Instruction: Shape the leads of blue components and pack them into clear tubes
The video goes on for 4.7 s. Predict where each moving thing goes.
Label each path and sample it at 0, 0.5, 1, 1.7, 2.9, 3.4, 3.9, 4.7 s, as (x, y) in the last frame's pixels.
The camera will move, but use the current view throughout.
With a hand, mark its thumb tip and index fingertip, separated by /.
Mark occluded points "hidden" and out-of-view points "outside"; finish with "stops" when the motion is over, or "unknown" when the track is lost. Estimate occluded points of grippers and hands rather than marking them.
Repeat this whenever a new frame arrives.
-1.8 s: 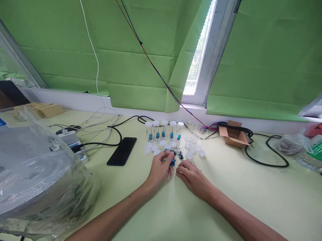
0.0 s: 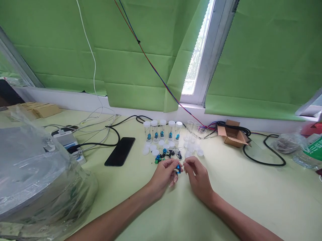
right hand: (187, 163)/(185, 167) (186, 164)/(185, 166) (187, 162)/(186, 164) (187, 161)/(186, 163) (186, 162)/(185, 163) (184, 164)/(182, 168) (184, 165)/(180, 168) (182, 166)/(179, 169)

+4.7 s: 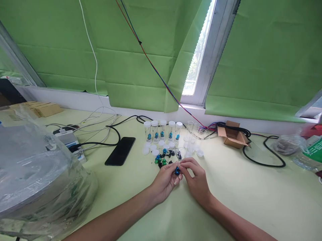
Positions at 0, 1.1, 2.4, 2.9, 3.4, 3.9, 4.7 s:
blue component with wire leads: (177, 171) (175, 167) (170, 161) (171, 162) (173, 163) (174, 165) (173, 166)
left hand: (181, 161)/(182, 167) (177, 158)/(178, 164) (173, 152)/(173, 158) (174, 153)/(174, 160) (176, 154)/(177, 161) stops
right hand: (182, 166)/(178, 169) (191, 159)/(188, 159) (186, 166)/(183, 167) (185, 167)/(183, 168) (185, 166)/(184, 168) (185, 165)/(184, 169) (186, 162)/(185, 167)

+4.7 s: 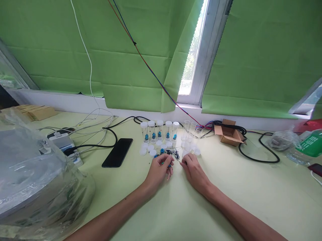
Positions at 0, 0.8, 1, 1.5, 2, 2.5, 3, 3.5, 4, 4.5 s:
blue component with wire leads: (170, 165) (171, 167) (170, 166) (170, 168) (170, 168) (170, 167) (171, 167) (175, 171) stops
thin metal lead pin: (180, 163) (192, 165) (190, 172) (190, 172) (190, 174) (188, 172) (188, 169) (183, 161) (178, 164) (178, 164)
left hand: (174, 155)/(174, 162) (175, 156)/(174, 165) (175, 156)/(174, 165) (175, 156)/(174, 165) (174, 156)/(174, 165) (174, 156)/(174, 165) (174, 156)/(174, 165) (179, 160)/(179, 170) stops
right hand: (183, 162)/(182, 167) (196, 159)/(190, 158) (192, 163)/(190, 159) (192, 170)/(192, 174) (192, 171)/(192, 176) (192, 170)/(191, 176) (191, 170)/(191, 176) (186, 164)/(185, 169) (182, 167)/(178, 171) (181, 167)/(177, 170)

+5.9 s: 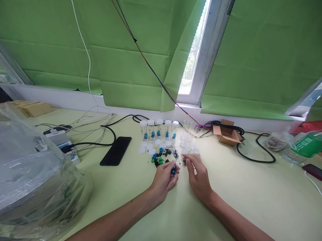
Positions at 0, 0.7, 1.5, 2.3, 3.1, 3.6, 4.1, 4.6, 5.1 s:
blue component with wire leads: (174, 171) (172, 170) (174, 172) (176, 173) (177, 174) (178, 176) (178, 175) (178, 171) (180, 170)
thin metal lead pin: (179, 160) (178, 162) (180, 164) (181, 165) (181, 165) (181, 166) (182, 166) (182, 167) (184, 164)
left hand: (178, 159)/(178, 170) (176, 158)/(177, 169) (178, 159)/(179, 171) (181, 160)/(180, 172) (180, 161)/(180, 172) (182, 163)/(181, 175) (183, 163)/(180, 177) (181, 162)/(181, 172) (186, 165)/(186, 166)
right hand: (188, 161)/(181, 157) (187, 165)/(180, 161) (186, 163)/(181, 165) (185, 164)/(185, 175) (183, 165)/(186, 175) (184, 166)/(187, 177) (183, 168)/(185, 178) (184, 167)/(186, 177) (189, 164)/(188, 173)

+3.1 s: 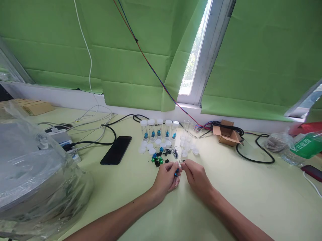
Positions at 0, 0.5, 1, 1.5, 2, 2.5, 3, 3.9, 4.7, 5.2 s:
blue component with wire leads: (177, 173) (178, 175) (178, 174) (178, 170) (180, 169) (180, 166) (179, 165) (179, 166) (177, 164) (173, 161)
left hand: (180, 161)/(180, 172) (182, 163)/(180, 175) (183, 163)/(180, 176) (181, 161)/(181, 172) (185, 164)/(186, 166) (185, 167)/(185, 167) (184, 166)/(184, 167) (184, 167)/(185, 167) (183, 166)/(182, 167) (178, 162)/(178, 163)
right hand: (183, 164)/(185, 174) (184, 166)/(187, 176) (183, 168)/(185, 178) (184, 166)/(186, 176) (189, 164)/(188, 172) (190, 162)/(191, 174) (189, 161)/(189, 173) (187, 158)/(189, 172) (188, 157)/(190, 173) (182, 153)/(188, 168)

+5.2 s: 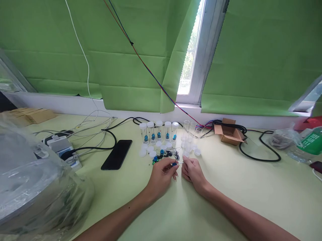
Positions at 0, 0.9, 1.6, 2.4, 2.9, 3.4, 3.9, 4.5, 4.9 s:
right hand: (183, 155)/(190, 170) (184, 155)/(191, 173) (183, 156)/(188, 172) (184, 162)/(183, 162) (184, 161)/(183, 166) (184, 161)/(185, 168) (184, 161)/(187, 169) (184, 161)/(192, 173) (186, 158)/(185, 166)

